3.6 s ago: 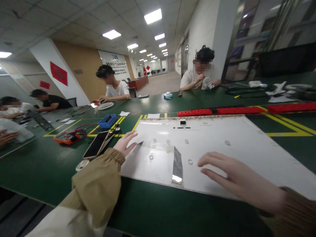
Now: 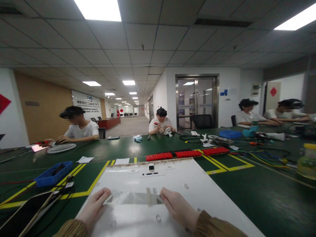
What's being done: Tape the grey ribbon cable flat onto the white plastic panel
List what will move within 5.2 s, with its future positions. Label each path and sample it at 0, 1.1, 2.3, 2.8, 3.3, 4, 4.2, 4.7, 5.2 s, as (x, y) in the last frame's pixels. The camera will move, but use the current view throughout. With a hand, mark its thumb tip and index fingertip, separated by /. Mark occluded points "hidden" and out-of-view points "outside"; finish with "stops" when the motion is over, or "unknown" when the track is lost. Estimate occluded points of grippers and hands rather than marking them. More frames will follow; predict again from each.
left hand: (111, 190)/(110, 195) (112, 191)/(116, 195) (110, 188)/(119, 197) (117, 198)/(121, 206) (121, 200)/(112, 213) (120, 198)/(122, 199) (121, 209)/(125, 199) (124, 215)/(127, 194) (122, 214)/(128, 208)
right hand: (163, 196)/(164, 202) (159, 201)/(166, 201) (161, 204)/(172, 207) (160, 205)/(168, 206) (159, 209)/(169, 206) (159, 205)/(169, 206) stops

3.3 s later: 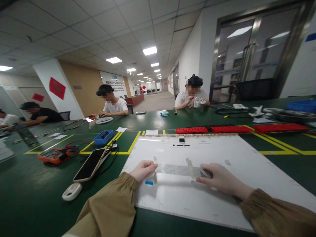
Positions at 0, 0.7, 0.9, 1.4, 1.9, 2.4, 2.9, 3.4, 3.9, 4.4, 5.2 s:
grey ribbon cable: (182, 170) (182, 170) (182, 169) (183, 168) (183, 170) (185, 163) (185, 159) (188, 163) (186, 175) (184, 172) (186, 168)
left hand: (158, 164)/(151, 171) (157, 162)/(158, 163) (158, 170)/(160, 164) (161, 175)/(162, 160) (160, 174)/(164, 171) (150, 160)/(153, 171) (156, 169)/(161, 169) (159, 173)/(164, 172) (158, 172)/(162, 174) (159, 170)/(159, 175) (158, 168)/(159, 174)
right hand: (196, 178)/(207, 178) (195, 175)/(206, 178) (195, 174)/(206, 177) (196, 174)/(206, 178) (195, 175)/(205, 178) (206, 154)/(198, 166) (198, 166)/(193, 157) (197, 166)/(198, 164) (195, 173)/(200, 172) (196, 170)/(204, 179) (198, 165)/(199, 171)

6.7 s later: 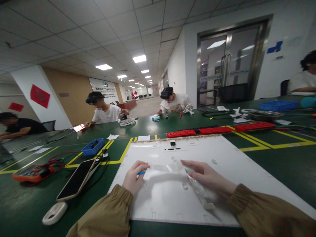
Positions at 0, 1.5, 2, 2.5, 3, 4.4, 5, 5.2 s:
grey ribbon cable: (172, 169) (175, 170) (176, 169) (177, 167) (176, 168) (187, 171) (187, 176) (186, 175)
left hand: (144, 170)/(150, 169) (151, 178)/(156, 171) (152, 177)/(156, 170) (151, 177)/(157, 171) (153, 179)/(155, 175) (161, 174)/(165, 176) (159, 175)/(164, 175) (158, 175)/(162, 173)
right hand: (188, 173)/(180, 161) (191, 171)/(188, 175) (192, 169)/(189, 173) (189, 170)/(192, 170) (190, 170)/(194, 169) (201, 169)/(206, 175) (203, 175)/(208, 181) (200, 173)/(205, 181)

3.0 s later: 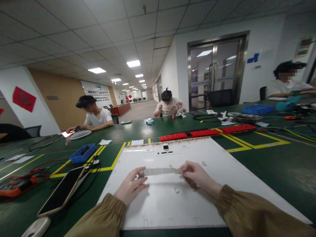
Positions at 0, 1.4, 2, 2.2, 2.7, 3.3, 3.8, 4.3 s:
grey ribbon cable: (168, 171) (178, 174) (178, 179) (177, 177) (177, 177) stops
left hand: (145, 184)/(148, 180) (154, 178)/(157, 180) (152, 180)/(156, 179) (150, 179)/(155, 177) (150, 179)/(157, 173) (151, 181)/(157, 175) stops
right hand: (181, 173)/(185, 171) (191, 171)/(196, 176) (193, 176)/(198, 182) (190, 175)/(195, 182) (188, 176)/(196, 182) (187, 178)/(191, 178) (184, 181)/(181, 180) (183, 181)/(177, 173)

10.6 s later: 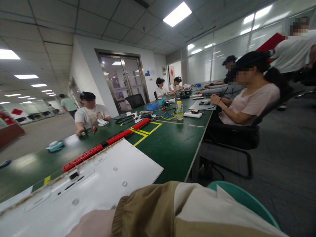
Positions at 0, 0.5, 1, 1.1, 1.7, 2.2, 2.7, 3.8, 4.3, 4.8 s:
grey ribbon cable: hidden hidden outside outside outside outside (51, 224) (46, 236) (53, 228) (57, 223)

